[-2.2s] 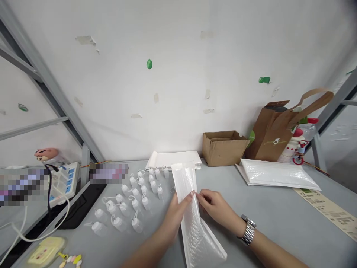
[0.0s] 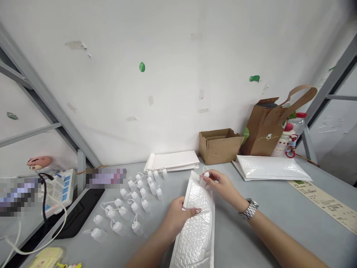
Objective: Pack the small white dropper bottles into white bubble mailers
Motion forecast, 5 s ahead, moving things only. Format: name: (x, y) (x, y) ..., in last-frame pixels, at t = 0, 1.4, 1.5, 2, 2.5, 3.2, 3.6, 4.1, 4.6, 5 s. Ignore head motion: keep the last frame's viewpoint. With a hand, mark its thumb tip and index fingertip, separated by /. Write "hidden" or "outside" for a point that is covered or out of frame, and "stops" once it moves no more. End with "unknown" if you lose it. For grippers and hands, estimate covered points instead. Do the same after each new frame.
white bubble mailer: (196, 223) (201, 237) (203, 237) (196, 230) (194, 228) (197, 228) (198, 230) (195, 227) (192, 226) (190, 225)
small white dropper bottle: (165, 174) (165, 174) (165, 174) (179, 173) (197, 182) (191, 196) (190, 192) (187, 196) (205, 168) (202, 169)
left hand: (204, 209)/(198, 204) (204, 206)/(198, 219) (204, 207)/(201, 220) (192, 195)/(196, 202) (191, 191)/(195, 196) (192, 194)/(195, 196) (192, 193)/(195, 197) (189, 190)/(191, 193) (187, 189)/(189, 190) (186, 188)/(188, 190)
right hand: (203, 176)/(203, 178) (179, 172)/(179, 169) (170, 170)/(170, 166) (179, 166)/(179, 169) (204, 179)/(201, 179) (197, 185)/(195, 187) (196, 190)/(188, 187) (195, 194)/(188, 191) (202, 174)/(204, 180) (199, 177)/(207, 180)

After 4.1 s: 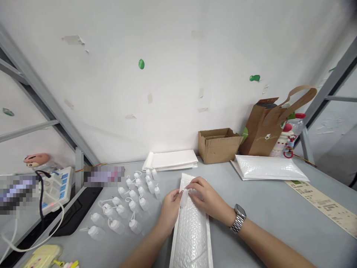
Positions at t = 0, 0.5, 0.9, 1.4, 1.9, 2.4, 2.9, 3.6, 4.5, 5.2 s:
white bubble mailer: (192, 226) (190, 225) (188, 224) (188, 223) (189, 225) (187, 226) (185, 225) (187, 226) (185, 217) (190, 225)
small white dropper bottle: (185, 195) (203, 167) (200, 169) (191, 175) (198, 177) (198, 183) hidden hidden hidden hidden
left hand: (187, 189)/(189, 192) (185, 188)/(188, 189) (184, 187)/(186, 189) (183, 186)/(184, 189) (185, 188)/(188, 190) (187, 190)/(190, 192) (186, 189)/(189, 190) (188, 191)/(190, 192) (184, 186)/(183, 184) (183, 184)/(184, 185)
right hand: (193, 193)/(186, 190) (200, 173)/(202, 179) (198, 176)/(205, 179) (199, 175)/(206, 176) (206, 173)/(204, 171) (199, 181)/(197, 178) (197, 184)/(194, 185) (194, 185)/(192, 189) (189, 190)/(190, 196) (192, 187)/(188, 182)

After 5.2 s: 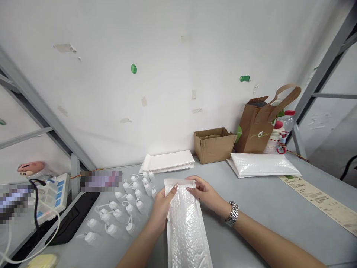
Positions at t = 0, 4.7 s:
white bubble mailer: (186, 225) (298, 195)
right hand: (188, 187)/(185, 182) (212, 247)/(195, 248)

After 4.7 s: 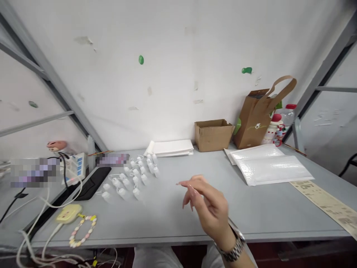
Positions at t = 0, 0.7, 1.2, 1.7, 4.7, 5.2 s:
white bubble mailer: (170, 147) (170, 147) (170, 147) (163, 149) (171, 133) (190, 184)
right hand: (192, 190)/(180, 188) (152, 148)/(157, 154) (170, 140)/(172, 143) (181, 148)/(182, 150) (188, 144)/(188, 147) (201, 214)/(195, 218)

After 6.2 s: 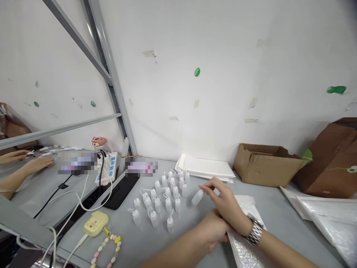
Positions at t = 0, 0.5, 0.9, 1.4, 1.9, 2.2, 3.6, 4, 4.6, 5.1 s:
white bubble mailer: (248, 242) (240, 230) (244, 235) (235, 232) (230, 231) (232, 233) hidden hidden (235, 247) (236, 248)
small white dropper bottle: (197, 197) (250, 198) (252, 200) (250, 207) (241, 204) hidden hidden hidden hidden hidden
small white dropper bottle: (185, 191) (185, 191) (185, 191) (185, 191) (185, 191) (185, 191) (185, 190) (201, 190) (241, 201) (242, 205)
left hand: (243, 222)/(242, 215) (235, 209)/(231, 206) (247, 220)/(239, 218) (235, 205)/(233, 215) (229, 199)/(230, 210) (233, 202)/(231, 214) unknown
right hand: (204, 186)/(205, 193) (267, 194)/(264, 200) (268, 194)/(262, 196) (251, 193)/(249, 199) (245, 198)/(246, 209) (241, 205)/(246, 222) (183, 185)/(183, 182) (206, 183)/(203, 184) (253, 192)/(252, 198) (254, 194)/(254, 203)

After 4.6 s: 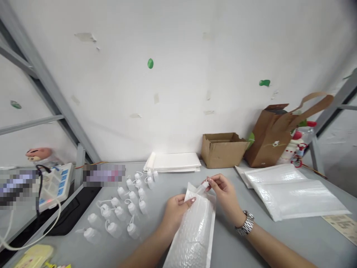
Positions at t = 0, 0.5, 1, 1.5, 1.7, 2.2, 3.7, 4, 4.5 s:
small white dropper bottle: (143, 207) (143, 207) (143, 207) (143, 207) (143, 207) (143, 207) (200, 190) hidden hidden
left hand: (197, 198)/(197, 201) (198, 198)/(199, 199) (198, 197)/(200, 197) (194, 195)/(197, 196) (193, 193)/(195, 195) (187, 187)/(194, 191) (196, 194)/(198, 196) (193, 194)/(196, 197) (186, 187)/(189, 189)
right hand: (209, 178)/(209, 183) (209, 180)/(210, 187) (198, 188)/(200, 190) (195, 192)/(200, 206) (197, 191)/(197, 200) (174, 199)/(166, 195) (203, 183)/(203, 187) (196, 190)/(202, 204) (199, 187)/(195, 192)

